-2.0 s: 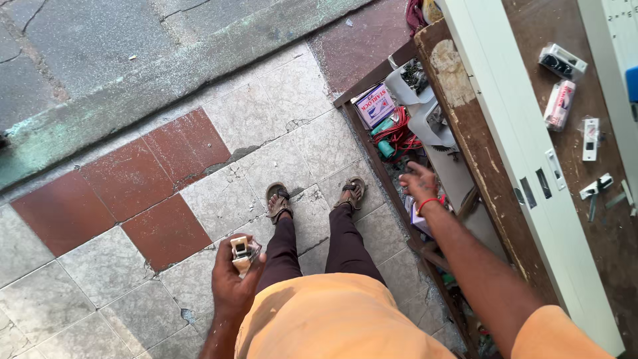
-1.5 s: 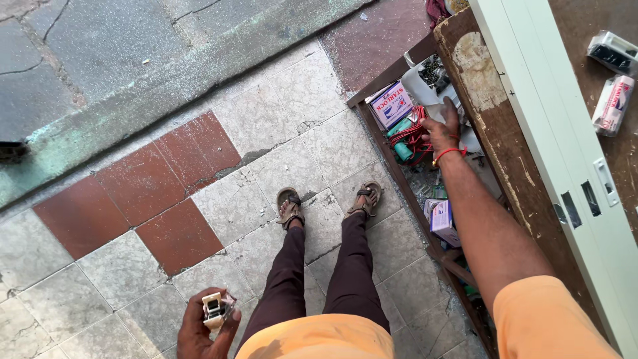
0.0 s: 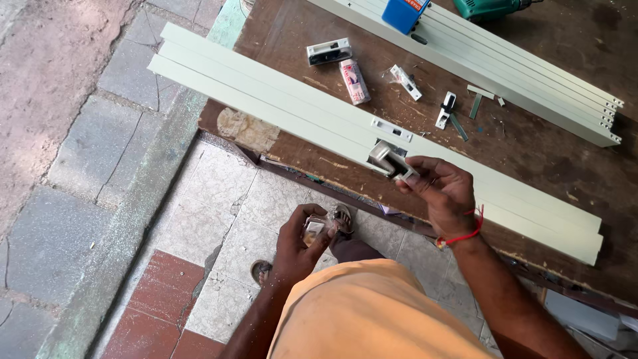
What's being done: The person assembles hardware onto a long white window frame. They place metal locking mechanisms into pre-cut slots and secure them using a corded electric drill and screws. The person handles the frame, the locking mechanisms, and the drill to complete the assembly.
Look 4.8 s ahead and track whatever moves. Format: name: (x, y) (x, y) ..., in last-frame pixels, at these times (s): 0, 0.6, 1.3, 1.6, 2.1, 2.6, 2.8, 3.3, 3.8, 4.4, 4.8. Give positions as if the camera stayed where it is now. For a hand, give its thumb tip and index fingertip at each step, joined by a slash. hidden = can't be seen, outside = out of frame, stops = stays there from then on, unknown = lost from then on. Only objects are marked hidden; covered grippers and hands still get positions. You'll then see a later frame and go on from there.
white sliding window lock: (395, 164) (393, 149) (400, 144) stops
white sliding window lock: (315, 231) (334, 216) (381, 200) (379, 189) (408, 133) (388, 165) (390, 164) stops
clear plastic wrapper: (322, 227) (340, 207) (378, 203) (385, 197) (375, 192) (370, 197) (378, 198) (353, 209) (311, 235) (188, 316) (201, 283)
small black lock parts: hidden hidden hidden hidden hidden hidden hidden hidden (299, 211) (280, 141) hidden
left hand: (331, 232)/(323, 215) (350, 215)/(337, 206) (387, 199)/(375, 180) (387, 202)/(374, 188) (376, 202)/(367, 184) (375, 201)/(359, 177) (378, 204)/(352, 178) (360, 210)/(324, 199) (302, 252)/(300, 227) (197, 330)/(194, 307) (204, 303)/(204, 294)
right hand: (408, 181)/(407, 170) (405, 156)/(408, 151) (385, 192)/(382, 182) (422, 157)/(415, 147) (424, 149)/(420, 135) (397, 167)/(389, 158) (382, 179)/(372, 167) (331, 189)/(328, 197) (298, 201)/(294, 209) (289, 146)/(284, 147) (298, 225)/(296, 218)

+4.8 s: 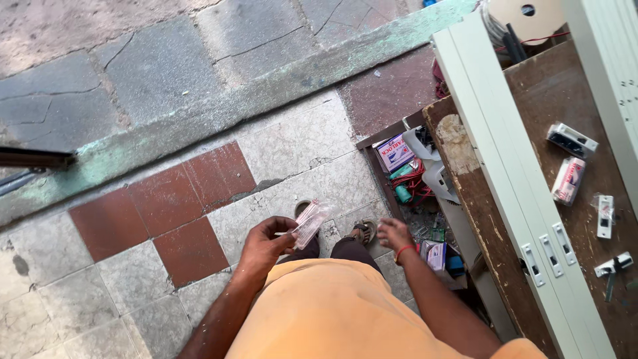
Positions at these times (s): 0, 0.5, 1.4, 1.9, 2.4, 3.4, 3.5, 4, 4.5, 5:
clear plastic wrapper: (310, 223) (364, 34) hidden hidden hidden hidden hidden hidden hidden hidden
blue plastic screw box: outside outside (583, 165) (562, 166) (553, 164) (607, 215) (608, 216) (586, 204) (539, 229) (538, 234)
left hand: (295, 237)/(295, 228) (340, 121)/(326, 62) (484, 181)/(494, 161) (566, 186)/(584, 139) (559, 172)/(559, 146) (587, 152)/(583, 148) (595, 144)/(593, 149) (587, 173)/(570, 184) (535, 206)/(535, 220) (541, 210)/(530, 224)
right hand: (377, 223)/(377, 215) (427, 265)/(427, 258) (599, 172)/(626, 155) (589, 180)/(607, 144) (588, 173)/(592, 151) (617, 229)/outside (617, 230)/outside outside (588, 217)/(609, 221) (587, 224)/(610, 226)

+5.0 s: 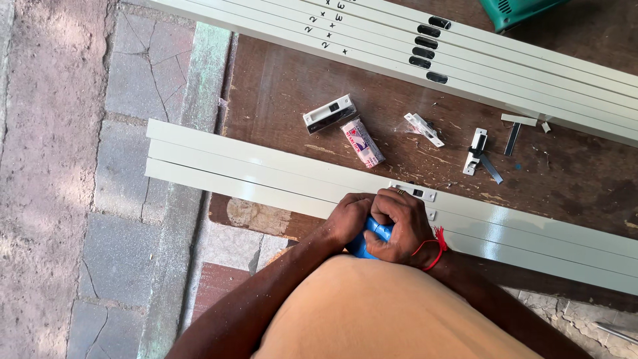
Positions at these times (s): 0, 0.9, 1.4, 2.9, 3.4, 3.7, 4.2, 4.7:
blue plastic screw box: (370, 238) (368, 237) (370, 215) (408, 89) (391, 94) stops
handful of small screws: hidden hidden hidden hidden hidden hidden (366, 123) (323, 185)
left hand: (369, 201)/(380, 206) (373, 206)/(382, 216) (359, 188)/(376, 194) (357, 119)/(355, 77) (292, 176)/(283, 160) (284, 191)/(276, 176) (314, 164)/(322, 157) (313, 166)/(329, 161)
right hand: (371, 233)/(390, 221) (374, 237)/(392, 221) (376, 222)/(388, 198) (403, 97)/(389, 85) (399, 102)/(381, 94) (396, 99)/(385, 94) (369, 126)/(365, 119) (404, 99)/(391, 91)

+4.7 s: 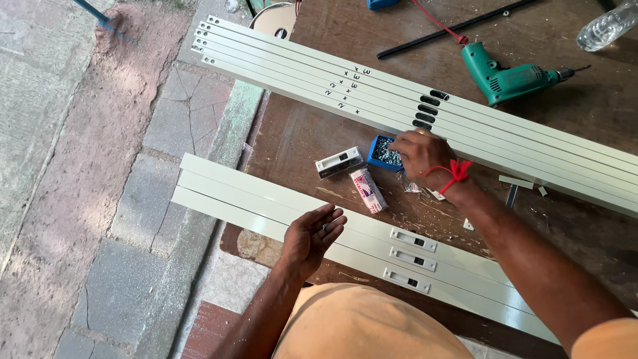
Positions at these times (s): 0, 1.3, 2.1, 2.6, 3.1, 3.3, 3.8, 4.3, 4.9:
handful of small screws: (325, 227) (370, 177) (368, 173) (369, 172) (358, 173) (360, 173) (358, 173) (360, 172) (325, 218)
left hand: (317, 208)/(332, 206) (334, 154)/(374, 157) (332, 153)/(375, 158) (331, 152)/(377, 155) (314, 153)/(370, 152) (315, 154)/(369, 153) (315, 152)/(367, 150) (321, 149)/(370, 150) (320, 202)/(330, 195)
right hand: (402, 157)/(390, 149) (386, 163)/(379, 160) (373, 164)/(363, 160) (377, 159)/(371, 154) (406, 142)/(404, 134) (395, 155)/(387, 143) (396, 145)/(397, 141) (376, 160)/(374, 153) (507, 97)/(496, 59)

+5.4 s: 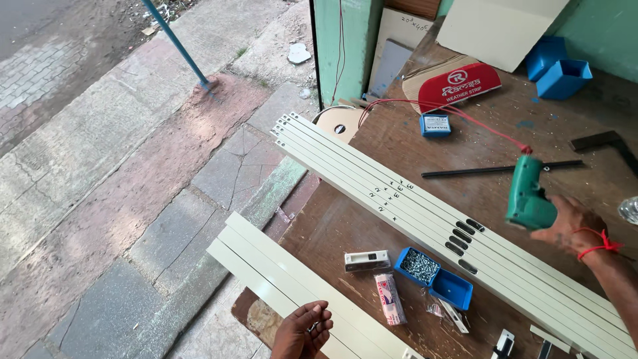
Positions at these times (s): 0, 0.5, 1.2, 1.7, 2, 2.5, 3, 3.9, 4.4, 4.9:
green corded electric drill: (533, 204) hidden hidden outside outside outside outside hidden hidden hidden
left hand: (317, 306)/(325, 306) (372, 305)/(366, 317) (470, 338)/(487, 349) outside outside outside outside unknown
right hand: (536, 234)/(547, 194) (577, 327)/(620, 252) outside outside outside outside outside unknown

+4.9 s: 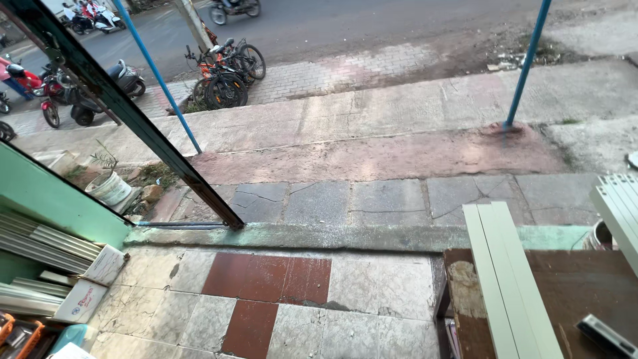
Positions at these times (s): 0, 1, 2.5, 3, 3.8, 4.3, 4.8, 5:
left hand: (514, 354)/outside outside outside outside outside (505, 341)/(515, 341) (527, 357)/outside (522, 354)/outside
right hand: (509, 331)/(524, 284) outside outside outside outside outside outside outside

